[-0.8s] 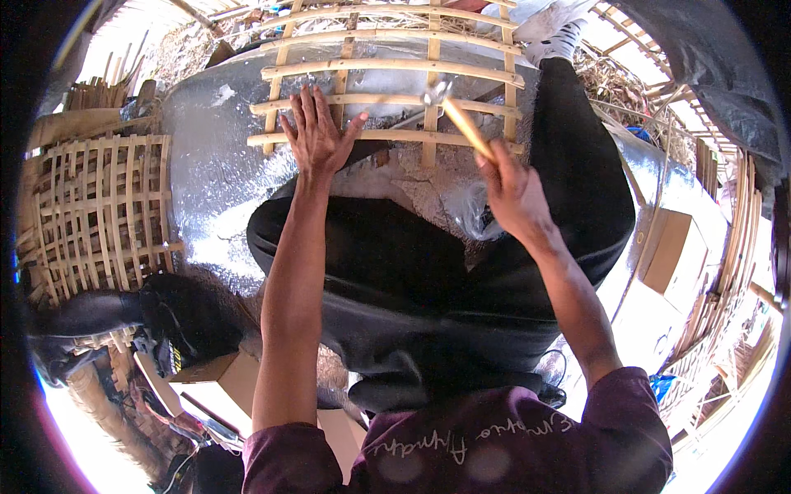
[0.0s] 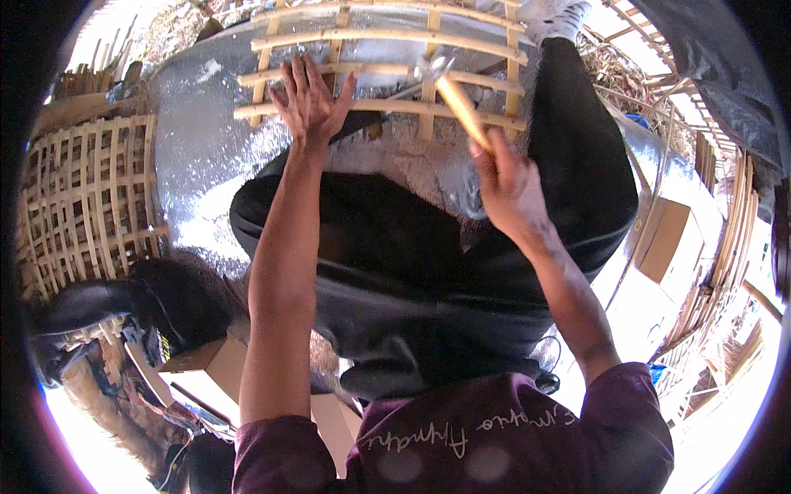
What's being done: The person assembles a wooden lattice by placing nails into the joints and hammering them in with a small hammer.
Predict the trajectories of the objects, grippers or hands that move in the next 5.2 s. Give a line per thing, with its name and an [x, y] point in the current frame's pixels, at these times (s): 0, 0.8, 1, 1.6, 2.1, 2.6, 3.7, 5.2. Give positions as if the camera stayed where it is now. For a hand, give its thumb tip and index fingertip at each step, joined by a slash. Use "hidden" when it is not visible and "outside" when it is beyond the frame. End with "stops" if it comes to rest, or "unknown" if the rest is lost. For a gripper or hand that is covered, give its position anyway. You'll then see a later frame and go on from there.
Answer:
small hammer with wooden handle: [465, 112] [504, 101] [466, 109] [467, 126] [473, 104] [474, 121] [500, 87] [480, 112]
left hand: [356, 77]/[305, 53] [358, 69]/[305, 49] [360, 67]/[304, 47] [362, 66]/[303, 40] [361, 64]/[304, 36] stops
right hand: [478, 152]/[484, 142] [487, 139]/[496, 128] [483, 132]/[489, 122] [481, 140]/[487, 131] [487, 137]/[497, 129] [482, 142]/[489, 143] [494, 125]/[508, 130] [488, 138]/[495, 135]

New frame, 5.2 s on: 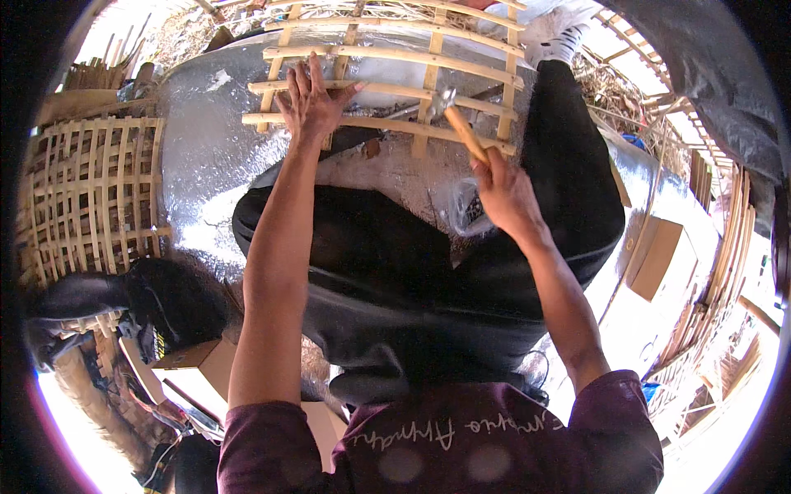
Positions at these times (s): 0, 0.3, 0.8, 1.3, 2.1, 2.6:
small hammer with wooden handle: [467, 135] [490, 139] [543, 229] [599, 301] [572, 302] [572, 302]
bamboo slat lattice panel: [391, 54] [391, 54] [391, 54] [392, 51] outside hidden
left hand: [362, 89]/[310, 54] [359, 87]/[308, 55] [352, 91]/[319, 56] [376, 129]/[355, 115] [230, 30]/[236, 15] unknown
right hand: [475, 160]/[483, 156] [476, 160]/[483, 160] [533, 245]/[521, 242] [581, 306]/[589, 298] [564, 220]/[571, 208] [589, 224]/[598, 214]

